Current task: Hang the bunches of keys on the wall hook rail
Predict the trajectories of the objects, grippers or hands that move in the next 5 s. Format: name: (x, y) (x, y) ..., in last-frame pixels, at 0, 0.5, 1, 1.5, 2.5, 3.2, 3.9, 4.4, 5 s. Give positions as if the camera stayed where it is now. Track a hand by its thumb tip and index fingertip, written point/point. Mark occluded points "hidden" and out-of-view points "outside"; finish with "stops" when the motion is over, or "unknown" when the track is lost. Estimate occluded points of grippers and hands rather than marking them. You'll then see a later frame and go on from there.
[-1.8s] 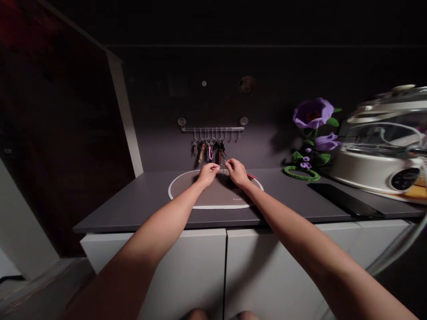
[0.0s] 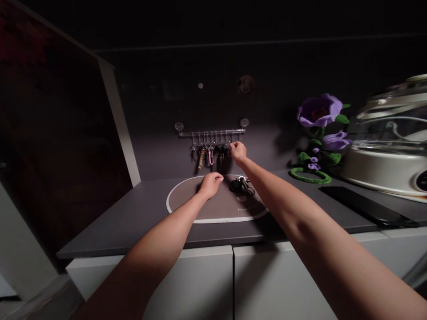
large key bunch with black and green fob: (241, 186) (241, 186) (241, 186) (243, 186) (237, 181) (236, 179) (244, 184) (241, 182) (237, 172)
left hand: (222, 179)/(224, 181) (224, 181)/(226, 182) (232, 178)/(234, 177) (238, 178)/(239, 179) (228, 167)/(232, 170) (232, 161)/(234, 164) (238, 162)/(237, 162) (243, 165)/(241, 168) (233, 159)/(233, 159)

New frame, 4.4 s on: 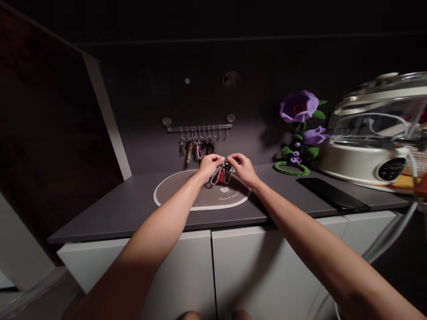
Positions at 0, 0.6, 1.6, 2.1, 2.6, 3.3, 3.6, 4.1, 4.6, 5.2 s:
large key bunch with black and green fob: (222, 173) (220, 164) (219, 145) (218, 146) (220, 148) stops
keys with red tag: hidden (237, 173) (237, 173) (237, 173) (237, 173) (237, 173) (237, 173) (237, 173) (231, 170) (231, 161)
left hand: (226, 158)/(225, 160) (217, 152)/(218, 152) (209, 152)/(213, 153) (209, 152)/(212, 153) (209, 153)/(213, 154) (221, 166)/(224, 167) (224, 171)/(226, 172) (223, 175)/(225, 176) (221, 172)/(224, 172) (221, 168)/(224, 169)
right hand: (228, 158)/(228, 160) (221, 149)/(224, 152) (223, 132)/(223, 136) (223, 132)/(224, 136) (224, 136)/(223, 139) (232, 157)/(231, 158) (236, 169)/(236, 169) (236, 171)/(236, 172) (232, 167)/(232, 169) (231, 153)/(233, 156)

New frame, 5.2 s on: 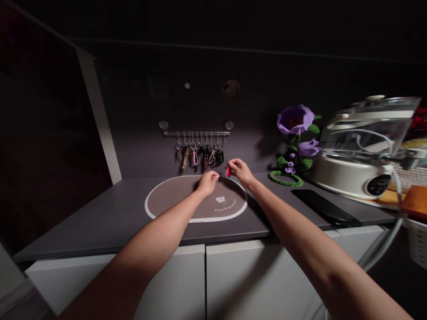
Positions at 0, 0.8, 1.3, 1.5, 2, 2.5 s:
keys with red tag: (228, 171) (225, 146) (227, 150) (226, 151) stops
left hand: (218, 176)/(220, 177) (219, 176)/(221, 178) (218, 176)/(220, 177) (217, 176)/(219, 177) (220, 178)/(210, 162) (193, 192)/(178, 160)
right hand: (228, 162)/(230, 165) (227, 139)/(228, 141) (228, 144)/(228, 145) (227, 146)/(227, 147) (228, 161)/(231, 156) unknown

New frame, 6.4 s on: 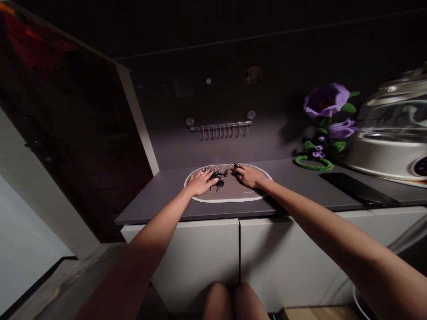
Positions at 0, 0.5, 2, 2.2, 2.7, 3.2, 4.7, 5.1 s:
large key bunch with black and green fob: (238, 172) (247, 176) stops
left hand: (214, 175)/(213, 173) (211, 162)/(208, 167) (202, 157)/(203, 159) (202, 164)/(204, 164) (203, 167)/(205, 169) (203, 168)/(204, 170) (198, 163)/(200, 166) (198, 160)/(200, 163)
right hand: (236, 175)/(232, 173) (230, 169)/(235, 172) (212, 155)/(211, 155) (210, 161)/(209, 161) (211, 166)/(209, 167) stops

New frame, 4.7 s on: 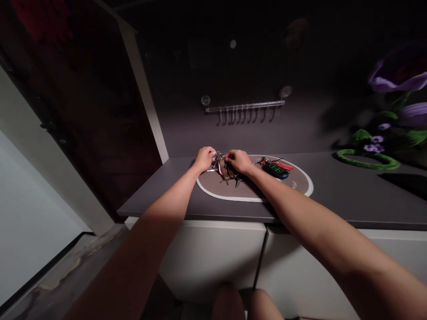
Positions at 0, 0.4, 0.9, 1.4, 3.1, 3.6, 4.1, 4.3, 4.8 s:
key bunch with pink loop: (219, 164) (219, 162) (214, 159) (215, 155) (217, 134) stops
left hand: (214, 152)/(216, 155) (213, 149)/(215, 152) (211, 142)/(213, 145) (214, 139)/(214, 141) (205, 143)/(207, 145) (209, 148)/(211, 149) (217, 155)/(218, 155) (217, 160)/(219, 160) (215, 168)/(220, 167)
right hand: (227, 160)/(225, 159) (226, 157)/(224, 157) (221, 154)/(218, 155) (221, 144)/(221, 142) (224, 123)/(223, 124) (224, 127)/(222, 126) (225, 132)/(226, 128) (226, 137)/(226, 134) (233, 156)/(229, 153)

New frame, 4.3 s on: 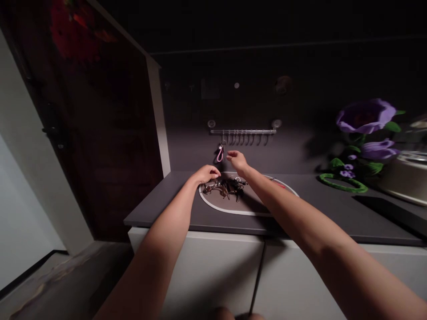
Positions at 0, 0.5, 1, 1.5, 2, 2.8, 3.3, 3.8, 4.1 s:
small silver key bunch: hidden hidden (215, 184) (219, 177) (221, 175) (225, 173) (230, 155) (227, 145) (227, 147)
left hand: (218, 176)/(221, 176) (216, 183)/(221, 182) (217, 179)/(218, 180) (221, 171)/(220, 171) (223, 167)/(221, 167) (225, 166)/(224, 167) (223, 171)/(224, 172) (220, 168)/(222, 172) (220, 168)/(222, 171)
right hand: (227, 156)/(227, 153) (233, 173)/(229, 170) (230, 175)/(227, 174) (225, 176)/(223, 175) (224, 171)/(224, 171) (229, 168)/(229, 169) (233, 150)/(234, 153) (232, 139)/(231, 140) (231, 142)/(229, 142)

